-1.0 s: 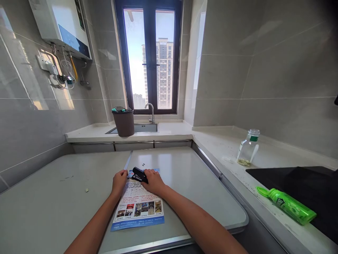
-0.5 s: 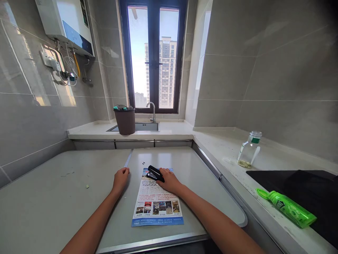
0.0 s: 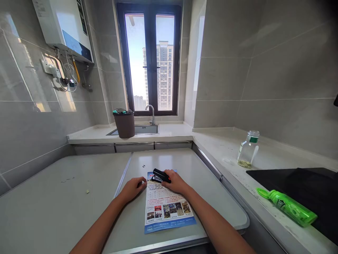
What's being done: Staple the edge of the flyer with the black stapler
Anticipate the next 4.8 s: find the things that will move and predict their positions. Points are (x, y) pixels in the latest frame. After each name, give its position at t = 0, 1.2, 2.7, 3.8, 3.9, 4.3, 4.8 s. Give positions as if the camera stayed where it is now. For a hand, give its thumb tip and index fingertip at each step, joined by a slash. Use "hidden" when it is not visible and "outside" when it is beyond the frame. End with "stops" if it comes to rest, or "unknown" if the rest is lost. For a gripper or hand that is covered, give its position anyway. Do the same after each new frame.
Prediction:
left hand: (146, 183)/(146, 185) (150, 187)/(150, 184) (149, 187)/(150, 184) (151, 186)/(149, 185) (151, 185)/(150, 184) (150, 179)/(151, 177) (145, 173)/(149, 175)
right hand: (163, 183)/(163, 177) (165, 172)/(164, 173) (171, 171)/(176, 178) (160, 184)/(161, 176) (161, 184)/(162, 177) (164, 179)/(163, 174) (161, 180)/(156, 178)

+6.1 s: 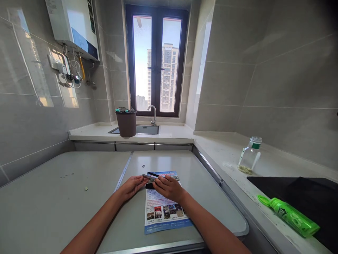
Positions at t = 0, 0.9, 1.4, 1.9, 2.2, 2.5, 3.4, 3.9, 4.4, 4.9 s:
black stapler: (153, 180) (164, 179) (164, 180) (169, 179) (168, 179) (169, 179) (166, 181) stops
left hand: (145, 178)/(147, 177) (145, 176)/(146, 176) (147, 182)/(148, 182) (151, 194)/(149, 192) (150, 196)/(149, 193) (149, 193)/(151, 188) (146, 175)/(143, 178) (140, 172)/(139, 173) (142, 170)/(146, 170) (146, 174)/(145, 173)
right hand: (158, 185)/(154, 186) (165, 183)/(165, 177) (164, 180)/(165, 173) (152, 193)/(149, 189) (152, 194)/(149, 192) (155, 189)/(153, 190) (184, 170)/(181, 168) (186, 168)/(186, 172) (183, 170)/(180, 168) (183, 171)/(180, 170)

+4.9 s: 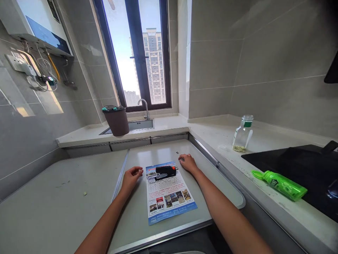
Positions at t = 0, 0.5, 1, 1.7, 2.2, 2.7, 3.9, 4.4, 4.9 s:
black stapler: (165, 172) (165, 172) (165, 171) (165, 171) (165, 171) (162, 171) (169, 161) (174, 159) (176, 159)
blue and white printed flyer: (168, 190) (168, 190) (168, 190) (168, 190) (168, 190) (170, 192) (169, 192) (162, 193) (166, 197)
left hand: (144, 169)/(143, 168) (150, 174)/(152, 174) (151, 176)/(154, 176) (152, 176)/(153, 177) (149, 178)/(151, 177) (150, 178)/(151, 178) (156, 183)/(153, 170) (150, 182)/(148, 171) (151, 183)/(152, 175)
right hand: (181, 160)/(178, 160) (182, 159)/(178, 159) (181, 159)/(177, 160) (180, 160)/(177, 161) (180, 159)/(176, 159) (162, 177)/(160, 170) (166, 163)/(166, 157) (174, 161)/(174, 157) (177, 161)/(175, 156)

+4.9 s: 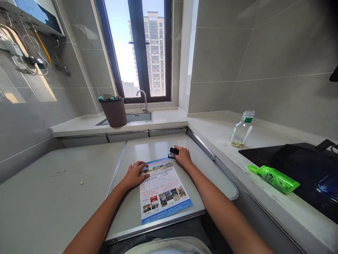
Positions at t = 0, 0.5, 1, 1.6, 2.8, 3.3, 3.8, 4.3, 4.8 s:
black stapler: (174, 152) (173, 152) (171, 160) (169, 161) (166, 162) stops
blue and white printed flyer: (162, 188) (153, 188) (151, 182) (152, 183) stops
left hand: (148, 175)/(149, 167) (135, 170)/(144, 166) (131, 164)/(137, 159) (133, 165)/(138, 160) (138, 163)/(140, 159) stops
right hand: (174, 154)/(173, 150) (174, 155)/(173, 150) (172, 162)/(169, 158) (169, 166)/(165, 162) (164, 164)/(159, 161) stops

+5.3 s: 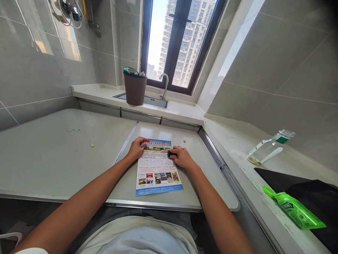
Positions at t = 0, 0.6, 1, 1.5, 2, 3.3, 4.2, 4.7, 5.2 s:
black stapler: (172, 154) (170, 154) (177, 153) (179, 150) (155, 149) (189, 157) stops
blue and white printed flyer: (157, 167) (156, 168) (156, 168) (156, 168) (156, 169) (190, 171) stops
left hand: (146, 145)/(149, 142) (147, 147)/(151, 144) (151, 150)/(151, 147) (151, 150)/(151, 147) (143, 141)/(145, 142) (136, 132)/(135, 142) (137, 133)/(136, 142) stops
right hand: (171, 156)/(167, 153) (171, 156)/(167, 153) (181, 156)/(176, 149) (183, 154)/(180, 148) (158, 154)/(157, 149) (200, 148)/(197, 154) (197, 150)/(198, 158) (197, 153)/(199, 159) (198, 153)/(199, 159)

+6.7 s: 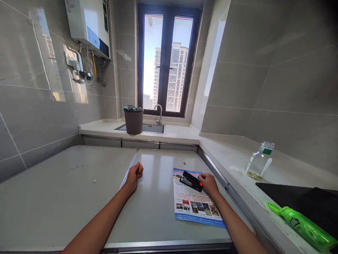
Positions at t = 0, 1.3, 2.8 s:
left hand: (140, 163)/(139, 173) (137, 162)/(135, 171) (129, 160)/(128, 168)
right hand: (199, 176)/(203, 183) (182, 169)/(179, 163) (196, 171)/(194, 174)

